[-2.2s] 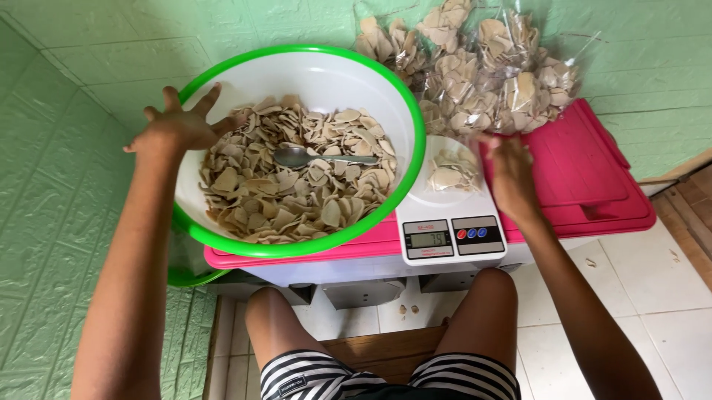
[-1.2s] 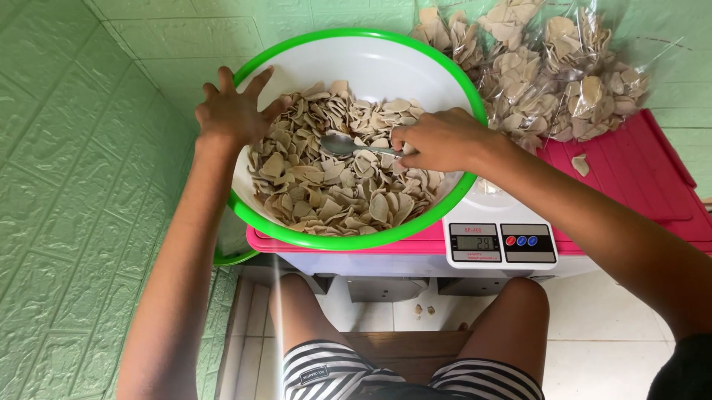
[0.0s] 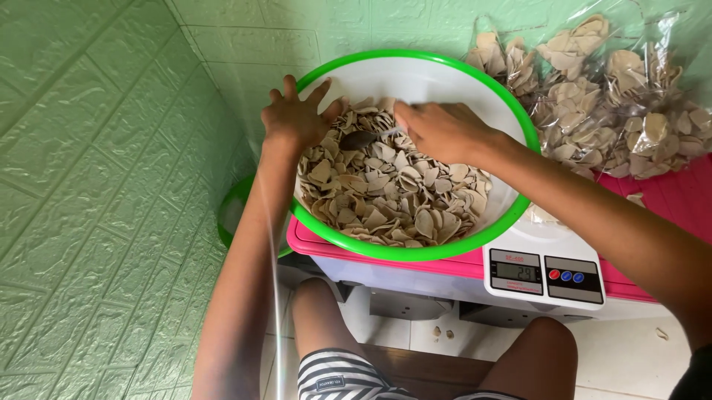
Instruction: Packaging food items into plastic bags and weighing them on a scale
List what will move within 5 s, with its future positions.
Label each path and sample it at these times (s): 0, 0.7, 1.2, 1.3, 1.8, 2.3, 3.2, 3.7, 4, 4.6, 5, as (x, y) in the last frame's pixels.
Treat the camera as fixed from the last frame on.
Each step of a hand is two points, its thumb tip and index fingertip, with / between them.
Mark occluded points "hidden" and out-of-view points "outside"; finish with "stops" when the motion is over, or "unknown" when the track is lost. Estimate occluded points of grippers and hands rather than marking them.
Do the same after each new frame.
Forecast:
metal spoon: (380, 134) (360, 162) (397, 122) (436, 114) (627, 149) (606, 158) (589, 152) (590, 144) (570, 142) (623, 135) outside
clear plastic bag of crackers: (543, 214) (543, 214) (543, 214) (543, 214) (543, 214) (543, 214) (543, 214) (543, 214) (556, 200) (601, 164) outside
right hand: (430, 133)/(412, 133) (370, 148)/(366, 153) (419, 110)/(422, 119) (471, 99)/(467, 107) (671, 141)/(660, 149) (640, 157)/(637, 156) (626, 151)/(627, 149) (623, 147)/(626, 154) (568, 181)/(583, 178) (644, 164)/(636, 163) outside

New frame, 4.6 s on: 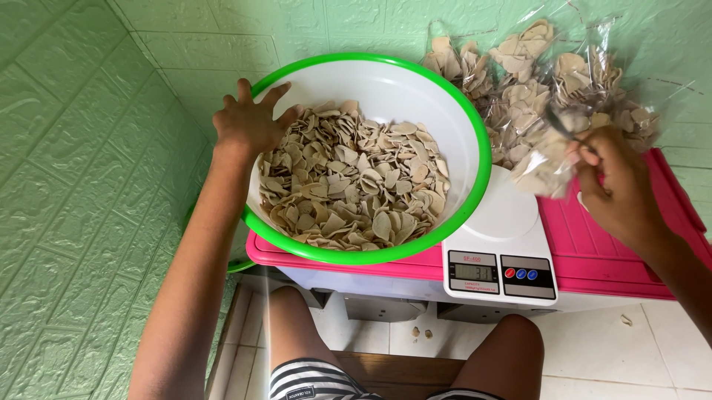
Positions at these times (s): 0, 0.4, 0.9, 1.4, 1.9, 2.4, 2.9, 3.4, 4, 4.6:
metal spoon: (570, 134) outside (529, 50) (534, 43) (315, 35) (308, 68) (317, 53) (315, 48) (328, 40) (342, 30)
white basin with green rim holding crackers: (363, 157) (363, 159) (366, 161) (365, 161) (359, 163) (354, 162) (349, 156) (349, 154) (335, 154) (335, 154)
clear plastic bag of crackers: (550, 162) (663, 98) (526, 92) (488, 115) stops
clear plastic bag of crackers: hidden hidden hidden hidden hidden hidden hidden (213, 173) outside (311, 10)
left hand: (301, 106)/(282, 81) (303, 108)/(283, 82) (304, 107)/(285, 83) (305, 106)/(284, 84) (277, 79)/(272, 84) (245, 203)/(236, 213) (234, 224)/(229, 227) (223, 189)/(212, 205) outside outside
right hand: (590, 162)/(582, 161) outside (554, 69)/(556, 69) (553, 58)/(560, 61) (328, 52)/(345, 42) (320, 72)/(332, 72) (325, 62)/(329, 67) (326, 59)/(330, 67) (340, 17)/(337, 21) (366, 48)/(354, 44)

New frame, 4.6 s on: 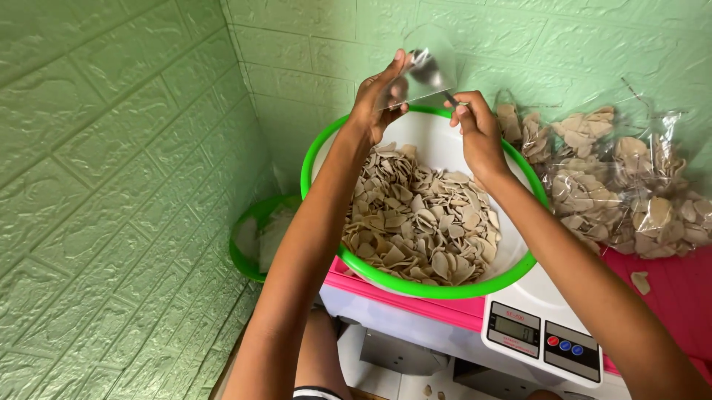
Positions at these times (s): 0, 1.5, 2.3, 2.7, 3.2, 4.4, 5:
metal spoon: (442, 89) (414, 101) (419, 186) (410, 205) (414, 216) (434, 88) (487, 211)
clear plastic bag of crackers: (421, 69) (386, 74) (353, 72) (362, 74) (360, 77) (375, 87) (374, 85)
left hand: (405, 52)/(417, 59) (392, 50)/(380, 18) (301, 49)/(322, 31) (307, 48)/(329, 30) (305, 51)/(331, 33) (333, 70)/(365, 68) (326, 82)/(351, 80)
right hand: (462, 107)/(450, 103) (437, 119)/(436, 112) (422, 183)/(423, 182) (412, 202)/(415, 208) (411, 223)/(402, 230) (457, 80)/(451, 83) (502, 207)/(501, 208)

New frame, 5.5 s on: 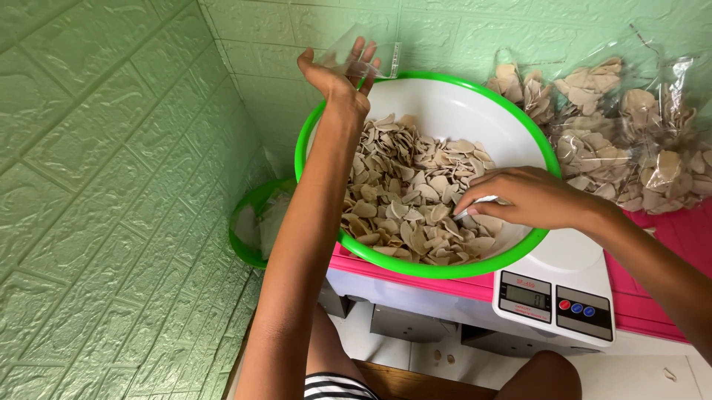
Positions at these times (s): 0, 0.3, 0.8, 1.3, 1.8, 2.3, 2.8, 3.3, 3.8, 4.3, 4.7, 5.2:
metal spoon: (461, 214) (457, 220) (444, 207) (441, 45) (441, 169) (425, 178) (426, 181) (426, 197) (436, 204) (446, 201) (438, 210) (429, 200)
right hand: (473, 210)/(460, 214) (466, 215)/(450, 222) (468, 199)/(444, 202) (471, 39)/(447, 36) (471, 162)/(446, 165) (466, 175)/(430, 172) (472, 178)/(429, 177) (464, 187)/(425, 190) (456, 195)/(428, 205) (453, 196)/(435, 206) (448, 208)/(431, 214) (447, 192)/(425, 199)

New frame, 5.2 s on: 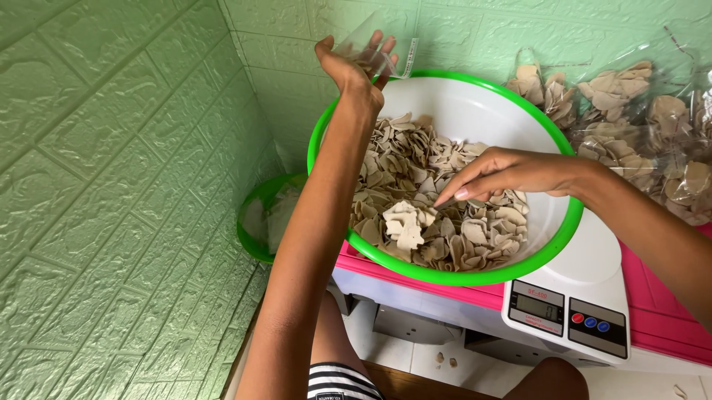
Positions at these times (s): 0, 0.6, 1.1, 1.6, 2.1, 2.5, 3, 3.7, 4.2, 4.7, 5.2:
metal spoon: (442, 204) (471, 42) (521, 180) (476, 216) (471, 218) (465, 199) (486, 53) (458, 192) (462, 204) (478, 211) (494, 170)
clear plastic bag of crackers: (378, 51) (402, 60) (396, 58) (391, 58) (392, 57) (396, 61) (404, 63) (409, 62) (408, 62) (409, 62) (415, 68)
left hand: (330, 42)/(352, 41) (369, 37)/(400, 50) (362, 42)/(397, 43) (358, 42)/(393, 41) (359, 42)/(394, 40) (364, 42)/(390, 48) (382, 38)/(410, 48) (395, 58)/(405, 47) (387, 47)/(400, 49) (387, 44)/(406, 47) (390, 46)/(421, 48)
right hand: (461, 198)/(437, 204) (512, 40)/(477, 33) (532, 182)/(525, 174) (471, 219)/(469, 227) (478, 218)/(465, 224) (490, 192)/(468, 193) (530, 52)/(504, 45) (474, 189)/(475, 194) (468, 207)/(471, 209) (471, 224)/(471, 231) (510, 169)/(499, 175)

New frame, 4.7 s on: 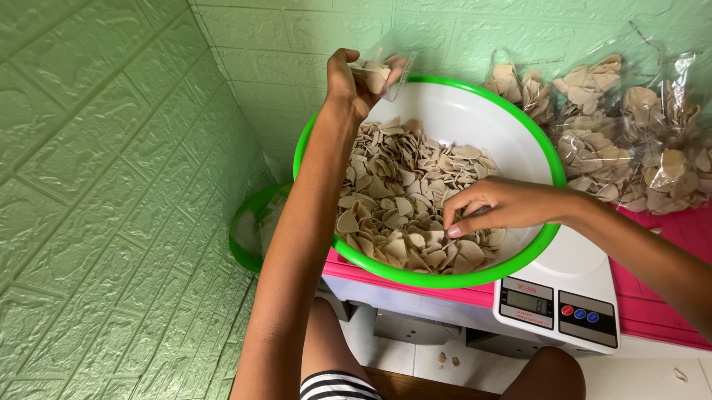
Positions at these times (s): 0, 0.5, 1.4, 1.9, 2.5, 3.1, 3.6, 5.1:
metal spoon: (456, 222) (470, 179) (454, 23) (429, 72) (525, 36) (510, 39) (484, 47) (651, 191)
clear plastic bag of crackers: (382, 73) (389, 78) (395, 76) (402, 85) (438, 94) (437, 95) (432, 91) (561, 233)
left hand: (359, 57)/(378, 58) (362, 59)/(393, 59) (375, 59)/(391, 64) (389, 66)/(410, 71) (422, 116)/(425, 67) (443, 102)/(440, 93) (436, 100)/(429, 75) (403, 33)/(422, 23)
right hand: (450, 236)/(451, 242) (485, 179)/(476, 183) (460, 51)/(478, 68) (417, 107)/(422, 104) (486, 57)/(497, 65) (475, 81)/(495, 80) (448, 103)/(479, 89) (600, 222)/(617, 210)

